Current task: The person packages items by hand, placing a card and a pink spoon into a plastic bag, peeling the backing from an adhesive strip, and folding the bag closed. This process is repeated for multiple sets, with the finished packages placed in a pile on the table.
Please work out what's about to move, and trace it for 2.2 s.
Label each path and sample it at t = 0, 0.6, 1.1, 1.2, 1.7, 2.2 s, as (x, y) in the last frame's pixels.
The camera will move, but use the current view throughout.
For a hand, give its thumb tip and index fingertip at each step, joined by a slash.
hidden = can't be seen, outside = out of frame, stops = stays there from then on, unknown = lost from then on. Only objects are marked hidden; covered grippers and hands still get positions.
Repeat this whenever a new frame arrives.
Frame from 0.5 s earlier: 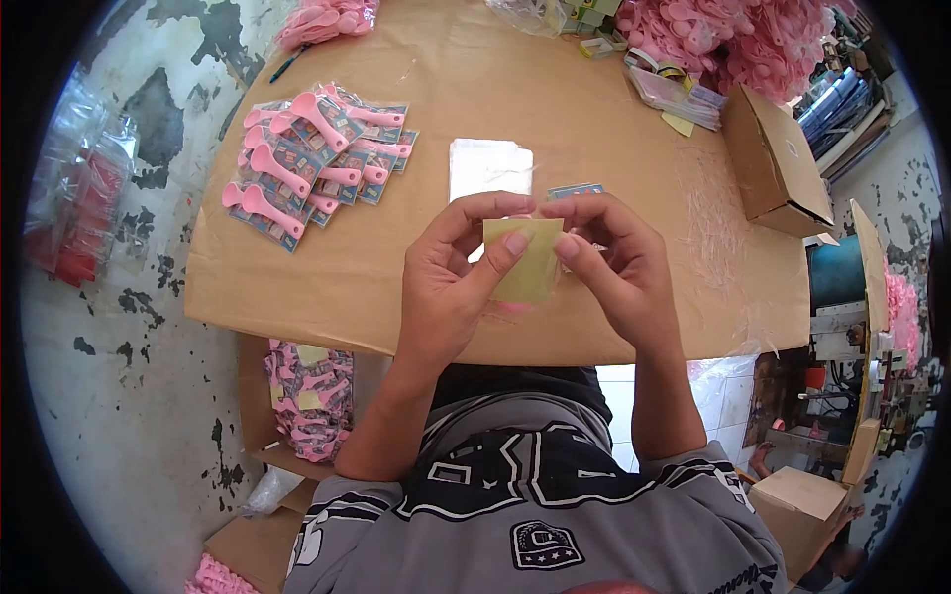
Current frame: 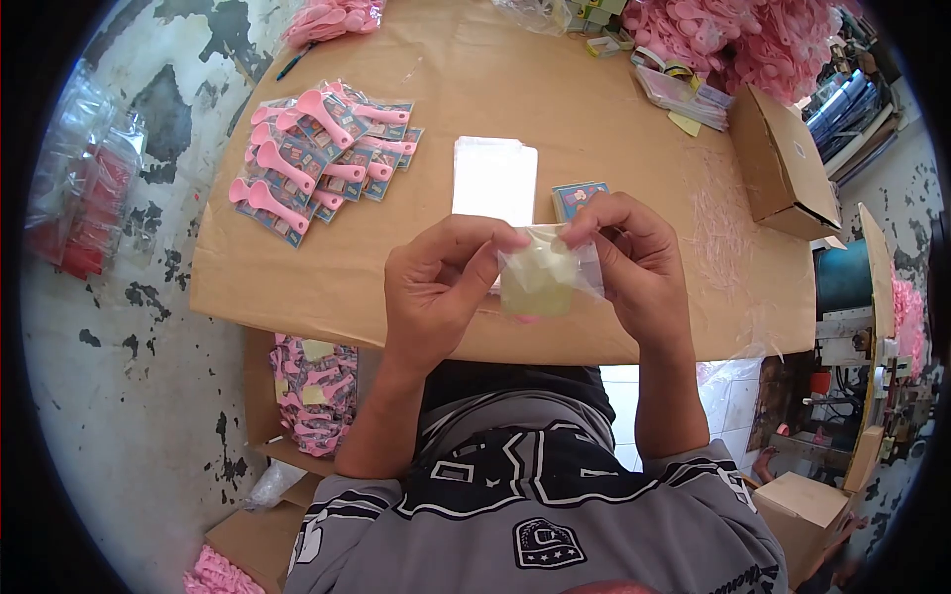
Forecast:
clear bag with card and pink spoon: (538, 273) (531, 274) (463, 251) (376, 215) (286, 167) (274, 175)
left hand: (501, 250)/(512, 234) (513, 260)/(500, 209) (400, 290)/(403, 254) (320, 271)/(313, 244) (278, 215)/(267, 182) (242, 245)/(173, 275)
right hand: (585, 237)/(572, 232) (573, 243)/(568, 207) (647, 255)/(642, 241) (745, 246)/(721, 230) (363, 145)/(383, 67) (276, 178)/(295, 104)

